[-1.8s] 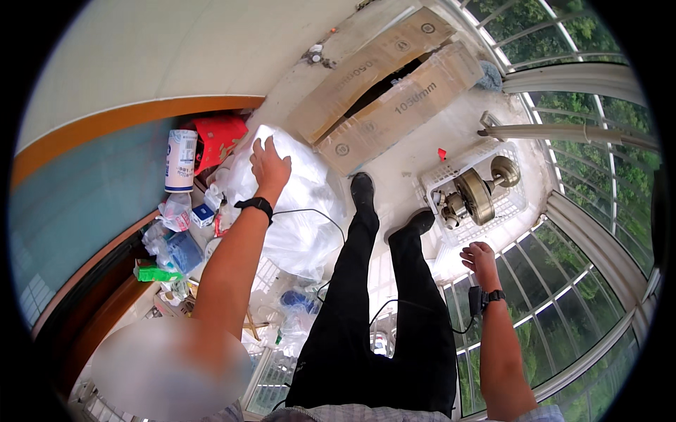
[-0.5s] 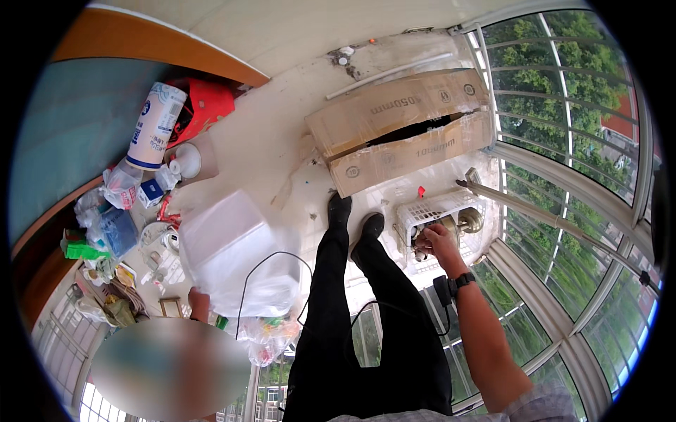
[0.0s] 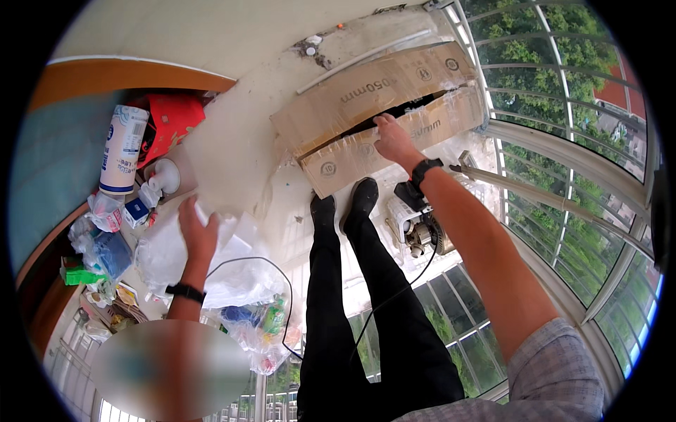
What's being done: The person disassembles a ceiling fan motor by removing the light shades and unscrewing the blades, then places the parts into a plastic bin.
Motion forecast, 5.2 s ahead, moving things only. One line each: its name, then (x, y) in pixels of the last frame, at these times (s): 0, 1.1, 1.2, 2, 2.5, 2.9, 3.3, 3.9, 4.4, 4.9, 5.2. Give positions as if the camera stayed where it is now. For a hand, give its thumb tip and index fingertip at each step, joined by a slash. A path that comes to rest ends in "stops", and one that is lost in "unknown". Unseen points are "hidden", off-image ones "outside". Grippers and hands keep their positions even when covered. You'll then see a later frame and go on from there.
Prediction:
large cardboard box: (380, 118) (378, 126) (369, 122) (302, 148) (313, 157) (314, 159) (300, 143) (305, 143) (309, 147) (303, 144) (303, 146)
left hand: (211, 217)/(194, 198) (301, 104)/(304, 97) (281, 100)/(285, 96) (200, 131)/(193, 121) (254, 158)/(247, 164) (277, 161)/(268, 149) (226, 97)/(220, 91) (251, 117)/(249, 97) (237, 121)/(245, 109) (236, 121)/(242, 108) (249, 112)/(241, 94)
right hand: (381, 139)/(375, 124) (399, 189)/(397, 186) (393, 189)/(391, 187) (317, 227)/(316, 225) (333, 204)/(334, 196) (349, 185)/(347, 182) (354, 186)/(350, 187) (351, 177)/(352, 185) (335, 169)/(341, 182) (335, 169)/(334, 175) (342, 174)/(343, 187)

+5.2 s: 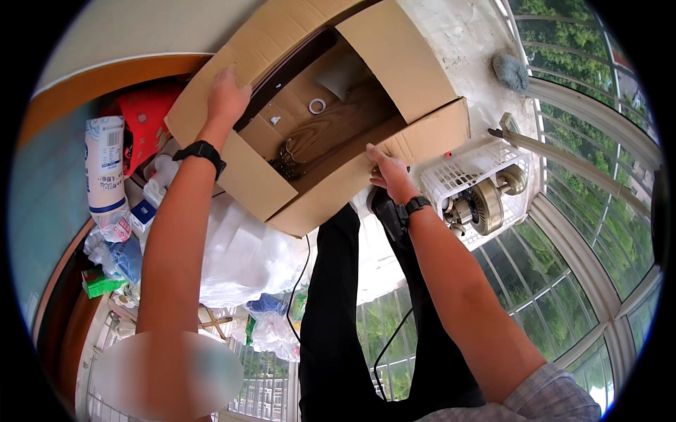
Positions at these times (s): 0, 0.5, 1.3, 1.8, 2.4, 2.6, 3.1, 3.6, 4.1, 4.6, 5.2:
stack of light wood-grain fan blades: (322, 135) (322, 135) (332, 131) (333, 132) (340, 134) (338, 119) (341, 54) (347, 48) (388, 191) (481, 280) (501, 258)
left hand: (242, 86)/(230, 67) (318, 172)/(312, 161) (316, 143)/(301, 128) (320, 150)/(314, 141) (313, 167)/(305, 155) (307, 160)/(300, 150) (308, 133)/(298, 120) (359, 80)/(355, 56) (377, 190)/(370, 162) (456, 302)/(449, 276) (420, 303)/(410, 294)
right hand: (369, 147)/(371, 162) (377, 132)/(381, 136) (378, 125)/(380, 129) (377, 125)/(378, 129) (376, 128)/(377, 124) (390, 122)/(394, 105) (438, 111)/(435, 96) (444, 191)/(389, 187) (445, 290)/(411, 268) (453, 325)/(442, 301) (478, 279)/(479, 275)

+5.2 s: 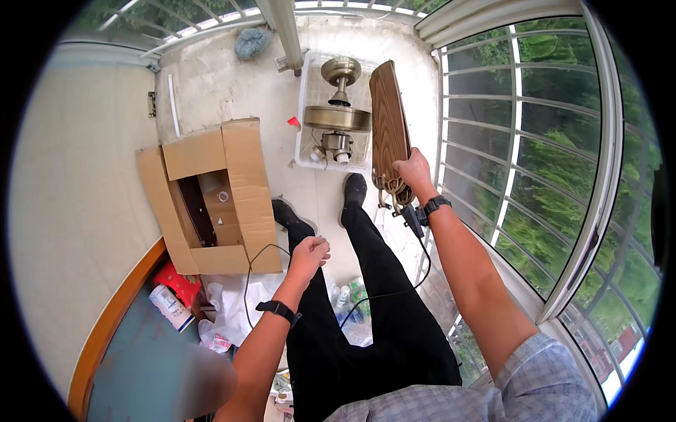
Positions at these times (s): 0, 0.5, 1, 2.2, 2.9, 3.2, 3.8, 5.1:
stack of light wood-grain fan blades: (391, 127) (380, 129) (379, 127) stops
stack of dark brown fan blades: (196, 211) (196, 211) (196, 211) (196, 211) (203, 209) (203, 212) (193, 230) (402, 155)
left hand: (327, 242)/(327, 241) (324, 252)/(326, 250) (322, 247)/(324, 246) (194, 230)/(191, 227) (210, 218)/(206, 220) (205, 214)/(205, 213) (195, 235)/(201, 229) (268, 261)/(271, 266)
right hand: (400, 164)/(408, 157) (389, 158)/(399, 151) (380, 157)/(395, 151) (271, 243)/(271, 243) (277, 225)/(277, 226) (279, 229)/(281, 231) (282, 249)/(284, 251) (410, 193)/(417, 190)

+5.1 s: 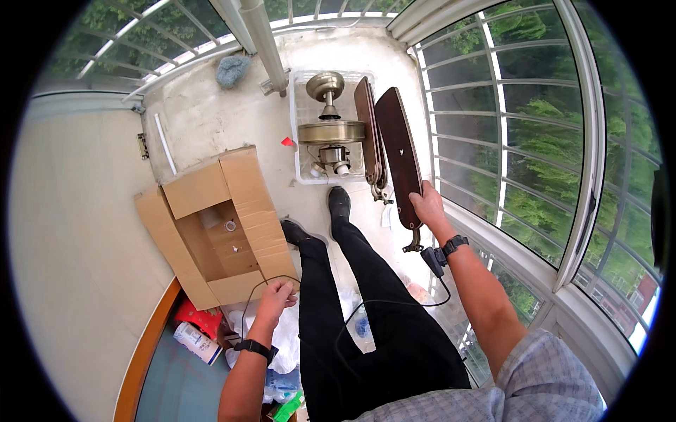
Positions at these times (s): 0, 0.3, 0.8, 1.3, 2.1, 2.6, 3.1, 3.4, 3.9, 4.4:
stack of dark brown fan blades: (400, 158) (380, 148) (371, 136) (371, 135) (374, 137) (367, 132) (370, 144) stops
frosted glass light shade: (210, 218) (210, 218) (210, 218) (210, 218) (210, 218) (210, 218) (210, 218) (208, 221) (213, 258) (294, 191)
left hand: (290, 282)/(293, 286) (300, 272)/(302, 275) (303, 274)/(307, 278) (311, 272)/(314, 275) (307, 272)/(311, 274) (260, 257)/(263, 255) (212, 231)/(221, 234) (207, 227)/(212, 226) (215, 276)/(217, 269) (294, 210)/(299, 207)
right hand: (414, 194)/(420, 190) (393, 187)/(399, 181) (382, 165)/(387, 161) (372, 159)/(382, 152) (381, 165)/(392, 150) (365, 178)/(369, 169) (311, 262)/(314, 260) (308, 256)/(312, 256) (296, 255)/(302, 248) (310, 214)/(325, 180)

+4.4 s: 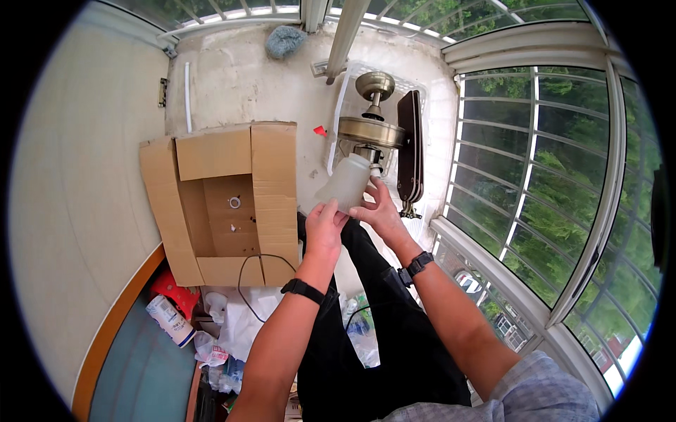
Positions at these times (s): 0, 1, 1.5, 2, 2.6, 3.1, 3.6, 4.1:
large cardboard box: (219, 209) (219, 209) (219, 209) (219, 209) (231, 216) (208, 222) (220, 199) (225, 207)
frosted glass light shade: (345, 183) (360, 100) (364, 99) (359, 103) stops
frosted glass light shade: hidden hidden hidden hidden hidden (208, 167) (220, 151) (221, 161)
left hand: (332, 202)/(336, 200) (230, 231)/(233, 230) (238, 222)/(241, 222) (237, 223)/(237, 223) (222, 169)/(223, 166) (191, 142)/(193, 128) (208, 154)/(201, 142) (210, 155)/(204, 151)
right hand: (351, 211)/(369, 180) (373, 102)/(374, 103) (375, 102)/(380, 103) (386, 111)/(388, 114) (332, 226)/(334, 228) (247, 160)/(244, 149) (228, 138)/(227, 127) (223, 153)/(225, 146)

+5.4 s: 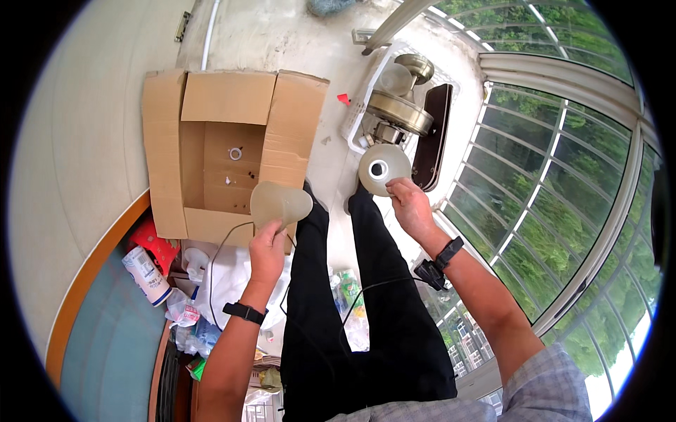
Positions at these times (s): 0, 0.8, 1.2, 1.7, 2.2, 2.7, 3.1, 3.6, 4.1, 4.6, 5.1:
frosted glass light shade: (279, 205) (328, 207) (332, 209) (346, 200) (375, 174) (421, 146) (444, 93) (427, 93) stops
frosted glass light shade: (384, 169) (456, 100) (434, 93) (423, 92) (435, 94) (435, 94) (435, 94) hidden hidden hidden hidden
left hand: (280, 231)/(279, 222) (331, 228)/(329, 225) (333, 231)/(331, 228) (347, 220)/(344, 217) (368, 200)/(373, 192) (406, 176)/(414, 165) (376, 201)/(375, 184) (356, 217)/(355, 204) (281, 207)/(274, 194) (240, 220)/(234, 229) (238, 209)/(233, 220)
right hand: (394, 191)/(390, 189) (450, 117)/(451, 114) (430, 104)/(430, 101) (425, 107)/(424, 107) (390, 178)/(390, 171) (428, 151)/(422, 150) (448, 106)/(443, 103) (429, 99)/(427, 103) (435, 133)/(433, 134) (346, 196)/(345, 198) (334, 227)/(334, 230)

